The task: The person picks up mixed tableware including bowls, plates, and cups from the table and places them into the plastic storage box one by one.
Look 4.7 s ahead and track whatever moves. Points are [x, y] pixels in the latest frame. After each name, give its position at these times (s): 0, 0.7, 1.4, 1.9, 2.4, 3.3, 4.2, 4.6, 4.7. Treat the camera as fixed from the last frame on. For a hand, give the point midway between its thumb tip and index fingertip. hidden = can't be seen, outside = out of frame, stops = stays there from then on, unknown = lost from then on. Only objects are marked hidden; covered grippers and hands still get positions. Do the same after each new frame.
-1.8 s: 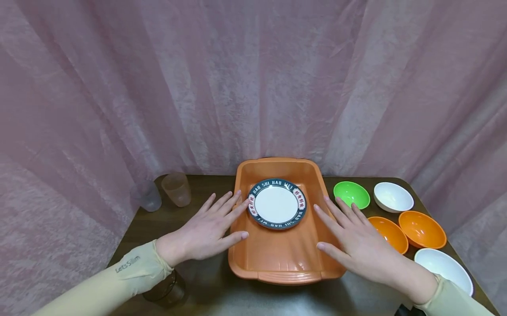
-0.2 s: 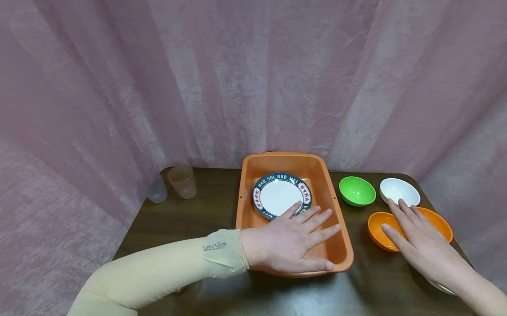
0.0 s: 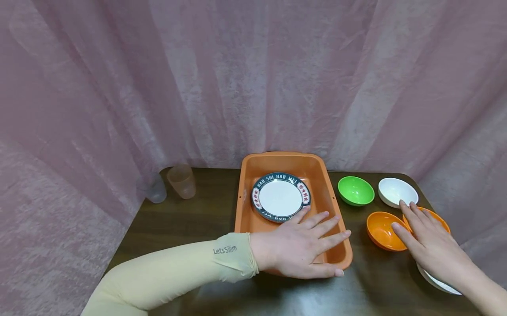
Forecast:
white bowl: [440, 281] [440, 281] [440, 281] [440, 281] [436, 267] [438, 267] [432, 258] [420, 240] [413, 233]
left hand: [343, 250] [369, 293] unknown
right hand: [394, 213] [448, 229] unknown

